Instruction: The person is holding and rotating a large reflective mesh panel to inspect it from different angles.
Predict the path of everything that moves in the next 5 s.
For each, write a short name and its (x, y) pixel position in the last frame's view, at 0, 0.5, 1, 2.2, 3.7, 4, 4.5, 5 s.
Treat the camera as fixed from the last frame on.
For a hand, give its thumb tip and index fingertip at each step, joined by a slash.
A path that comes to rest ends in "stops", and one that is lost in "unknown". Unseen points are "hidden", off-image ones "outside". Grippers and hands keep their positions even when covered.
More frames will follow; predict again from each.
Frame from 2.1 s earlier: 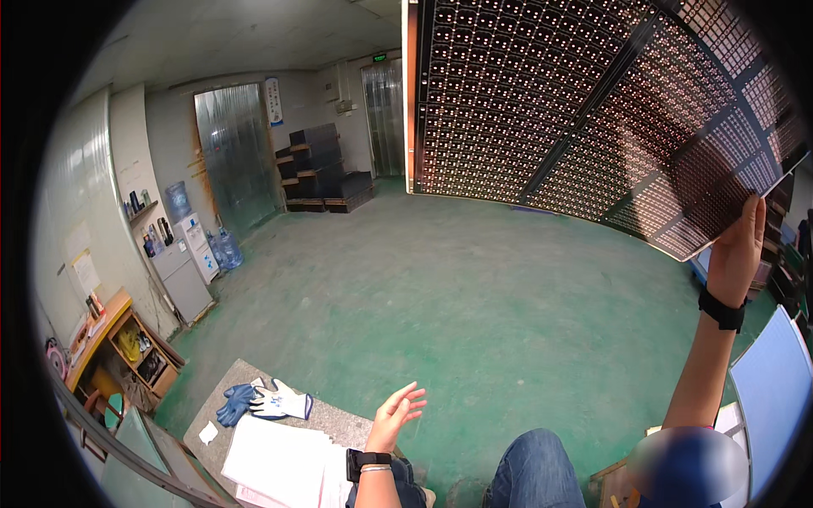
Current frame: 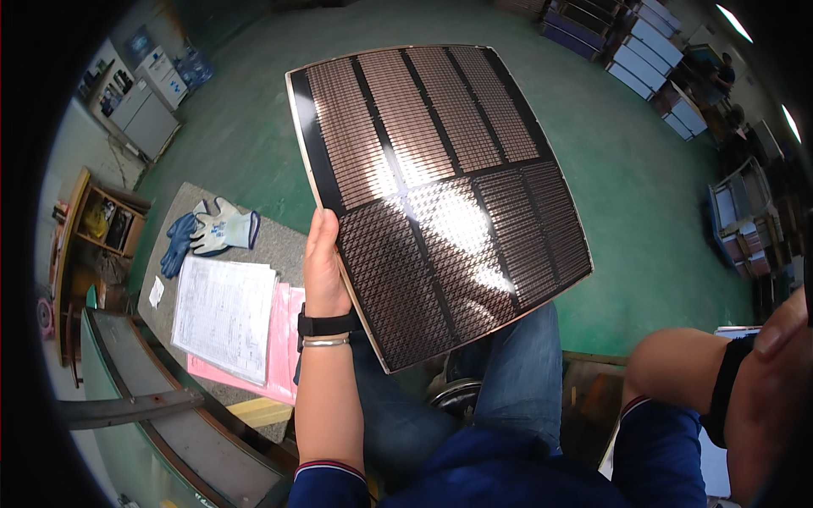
large black and copper circuit panel: (438, 184) (422, 185) (414, 172) (460, 216) (463, 215) (459, 215) (484, 228) (487, 217)
left hand: (326, 214)/(343, 195) (314, 219)/(330, 201) (315, 205)/(333, 186) (336, 211)/(358, 203) (328, 211)/(346, 200) (322, 214)/(346, 201) (334, 228)/(371, 209) (359, 252)/(384, 218)

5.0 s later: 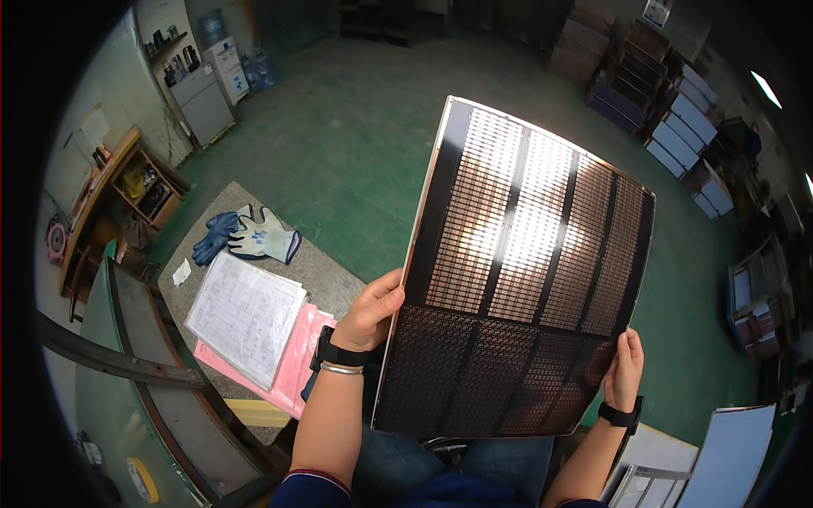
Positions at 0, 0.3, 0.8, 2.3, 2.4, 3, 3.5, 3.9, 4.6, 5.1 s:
large black and copper circuit panel: (514, 282) (521, 279) (525, 274) (537, 273) (538, 271) (536, 275) (535, 284) (527, 294) (504, 289) (503, 293)
left hand: (400, 291)/(425, 266) (401, 306)/(427, 275) (404, 315)/(429, 282) (393, 290)/(407, 269) (392, 289)/(406, 267) (391, 275)/(403, 259) (398, 272)/(410, 260) (389, 259)/(402, 252) (408, 271)/(402, 237) (367, 252)/(392, 240)
right hand: (623, 334)/(618, 328) (625, 332)/(620, 327) (629, 334)/(626, 327) (636, 357)/(633, 353) (635, 358)/(633, 354) (631, 358)/(629, 356) (632, 355)/(630, 354) (632, 343)/(628, 326) (624, 336)/(630, 315) (617, 335)/(605, 316)

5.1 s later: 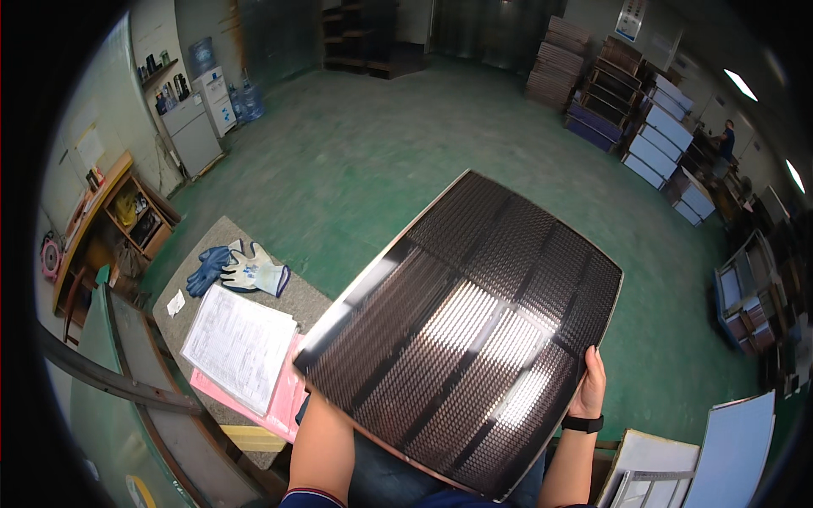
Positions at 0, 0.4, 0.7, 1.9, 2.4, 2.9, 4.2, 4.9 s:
large black and copper circuit panel: (473, 317) (507, 253) (496, 254) (497, 283) (504, 279) (496, 271) (515, 294) (511, 304)
left hand: (341, 286)/(365, 274) (392, 315)/(397, 287) (385, 314)/(390, 288) (351, 289)/(362, 277) (344, 284)/(359, 274) (336, 283)/(353, 271) (341, 288)/(346, 290) (344, 287)/(348, 291)
right hand: (590, 346)/(577, 329) (579, 347)/(576, 327) (618, 341)/(611, 322) (634, 351)/(637, 327) (640, 355)/(636, 328) (628, 351)/(633, 327) (646, 361)/(639, 342) (643, 361)/(636, 341)

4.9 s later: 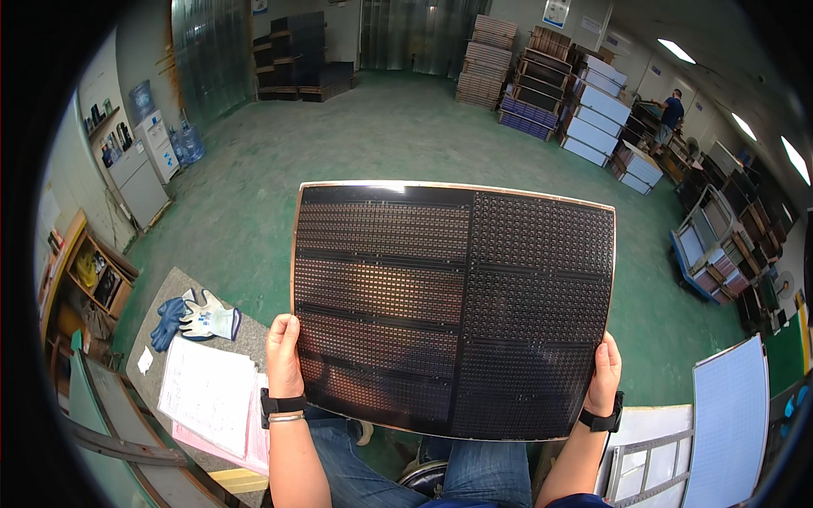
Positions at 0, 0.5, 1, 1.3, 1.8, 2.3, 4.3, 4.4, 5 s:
large black and copper circuit panel: (451, 311) (451, 314) (453, 308) (442, 300) (443, 294) (425, 336) (411, 316) (411, 315) (411, 322)
left hand: (294, 319)/(298, 322) (296, 320)/(300, 321) (301, 323)/(303, 318) (305, 324)/(308, 321) (304, 325)/(305, 315) (311, 319)/(310, 299) (296, 317)/(304, 296) stops

